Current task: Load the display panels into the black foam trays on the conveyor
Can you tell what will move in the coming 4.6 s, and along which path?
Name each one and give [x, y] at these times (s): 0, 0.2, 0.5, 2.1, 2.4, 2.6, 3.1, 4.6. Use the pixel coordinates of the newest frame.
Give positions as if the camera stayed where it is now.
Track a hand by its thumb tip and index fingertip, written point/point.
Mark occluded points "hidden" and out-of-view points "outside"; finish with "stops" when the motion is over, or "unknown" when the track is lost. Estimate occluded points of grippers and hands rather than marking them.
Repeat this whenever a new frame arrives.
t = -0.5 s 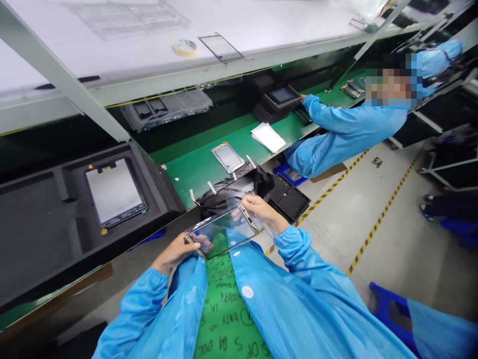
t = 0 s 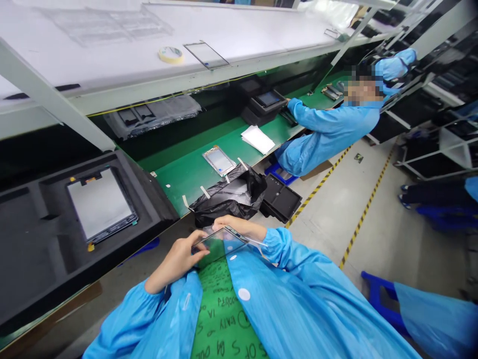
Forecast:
gold-framed touchscreen glass: [223, 237] [218, 238] [200, 237] [245, 182] [251, 108] [227, 50] [213, 49] hidden
clear protective film: [240, 239] [234, 242] [226, 246] hidden hidden hidden hidden hidden
left hand: [209, 253]/[212, 237] [206, 246]/[206, 226] [197, 237]/[197, 239] [246, 174]/[244, 180] [253, 172]/[249, 175] [242, 193]/[238, 196] [236, 196]/[233, 200] [234, 229]/[233, 230]

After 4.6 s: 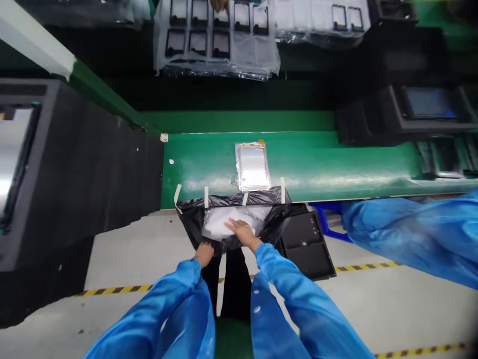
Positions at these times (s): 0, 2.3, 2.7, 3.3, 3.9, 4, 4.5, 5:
gold-framed touchscreen glass: [252, 166] [252, 166] [252, 166] [252, 166] [251, 166] [252, 167] [225, 236] [226, 277]
left hand: [214, 256]/[214, 256] [190, 268]/[194, 248] [180, 273]/[186, 257] [195, 275]/[200, 260] [201, 271]/[204, 257] [207, 266]/[207, 253] [216, 233]/[226, 222] [213, 283]/[227, 256]
right hand: [236, 230]/[225, 225] [247, 172]/[249, 162] [248, 193]/[245, 181] [259, 186]/[253, 178] [255, 185]/[249, 171] [259, 178]/[253, 165] [221, 276]/[213, 259] [216, 295]/[221, 297]

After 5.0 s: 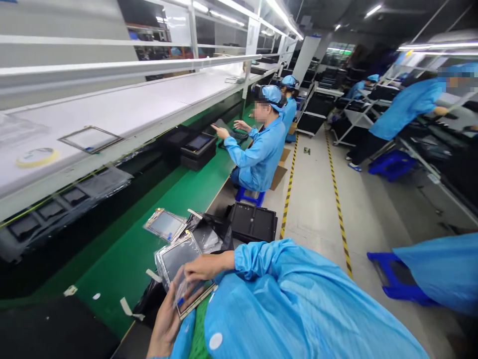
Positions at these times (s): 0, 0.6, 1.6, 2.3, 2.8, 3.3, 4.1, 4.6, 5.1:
gold-framed touchscreen glass: [185, 272] [171, 306] [170, 322] outside [156, 342] [159, 294] [92, 127] [89, 136] [85, 136]
clear protective film: [187, 279] [210, 213] hidden [198, 280] [199, 245] [200, 243] hidden hidden hidden
left hand: [177, 280]/[184, 269] [173, 314]/[177, 295] [173, 333]/[178, 320] outside [166, 342]/[171, 340] [163, 297]/[169, 296] [161, 273]/[168, 270] [160, 277]/[167, 276] [166, 282]/[172, 282]
right hand: [186, 285]/[190, 282] [219, 201]/[221, 197] [193, 297]/[192, 285] [207, 260]/[204, 262] [198, 240]/[198, 235] [202, 244]/[200, 244] [115, 130]/[113, 125] [111, 132]/[111, 129] [180, 229]/[167, 231]

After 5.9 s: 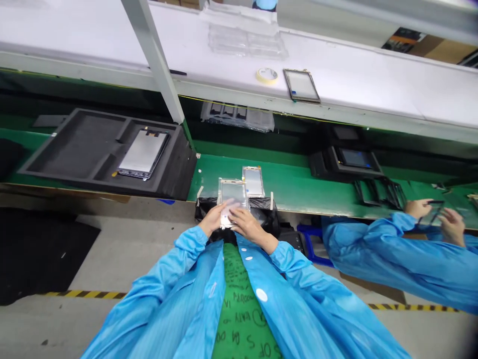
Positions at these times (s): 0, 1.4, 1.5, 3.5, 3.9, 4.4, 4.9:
gold-framed touchscreen glass: [232, 202] [219, 233] [219, 237] [216, 247] [235, 223] [319, 93] [313, 87]
clear protective film: hidden [252, 196] [247, 228] [248, 223] hidden hidden hidden
left hand: [229, 202]/[235, 201] [210, 245]/[220, 230] [211, 248]/[220, 233] [218, 247]/[217, 250] [236, 224]/[237, 223] [231, 230]/[231, 227] [224, 222]/[222, 221]
right hand: [233, 227]/[228, 217] [261, 207]/[262, 202] [247, 213]/[248, 213] [249, 221]/[248, 222] [248, 229]/[246, 218] [331, 108]/[336, 99] unknown

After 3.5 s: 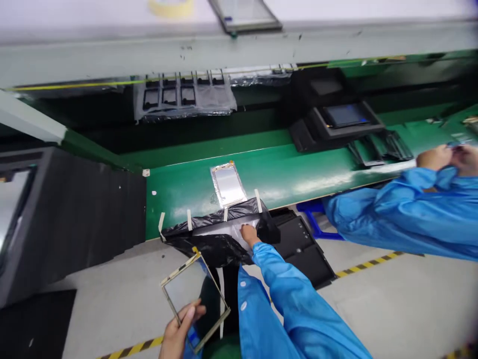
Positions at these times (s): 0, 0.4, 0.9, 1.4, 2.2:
gold-framed touchscreen glass: [195, 301] [207, 267] [270, 11] [258, 8] [243, 4]
left hand: [193, 307]/[199, 301] [199, 285]/[208, 267] [191, 303]/[200, 279] [180, 285]/[188, 269] [172, 297]/[181, 283]
right hand: [238, 231]/[239, 232] [225, 273]/[223, 249] [300, 27]/[304, 10] unknown

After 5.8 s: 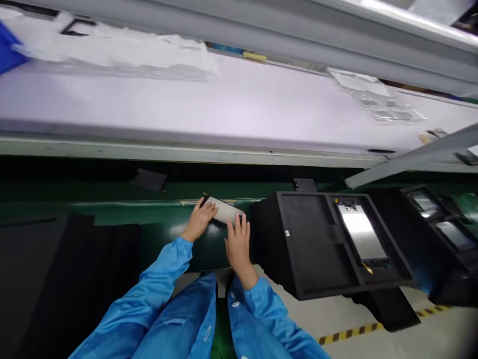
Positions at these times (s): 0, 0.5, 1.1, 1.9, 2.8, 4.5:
silver-backed display panel: [223, 211] [183, 234] [169, 246] [187, 237] [316, 266] [304, 245]
silver-backed display panel: [149, 179] [149, 179] [158, 175] [181, 235] [361, 303] hidden
silver-backed display panel: [305, 185] [305, 185] [305, 185] hidden hidden [325, 183]
left hand: [213, 213]/[221, 211] [176, 234]/[181, 232] [160, 249]/[168, 244] [179, 231]/[186, 229] [310, 276]/[295, 257] [416, 291]/[419, 280]
right hand: [230, 240]/[226, 222] [192, 222]/[193, 223] [169, 188]/[166, 177] [211, 240]/[206, 224] [330, 265]/[327, 241] [355, 190]/[348, 189]

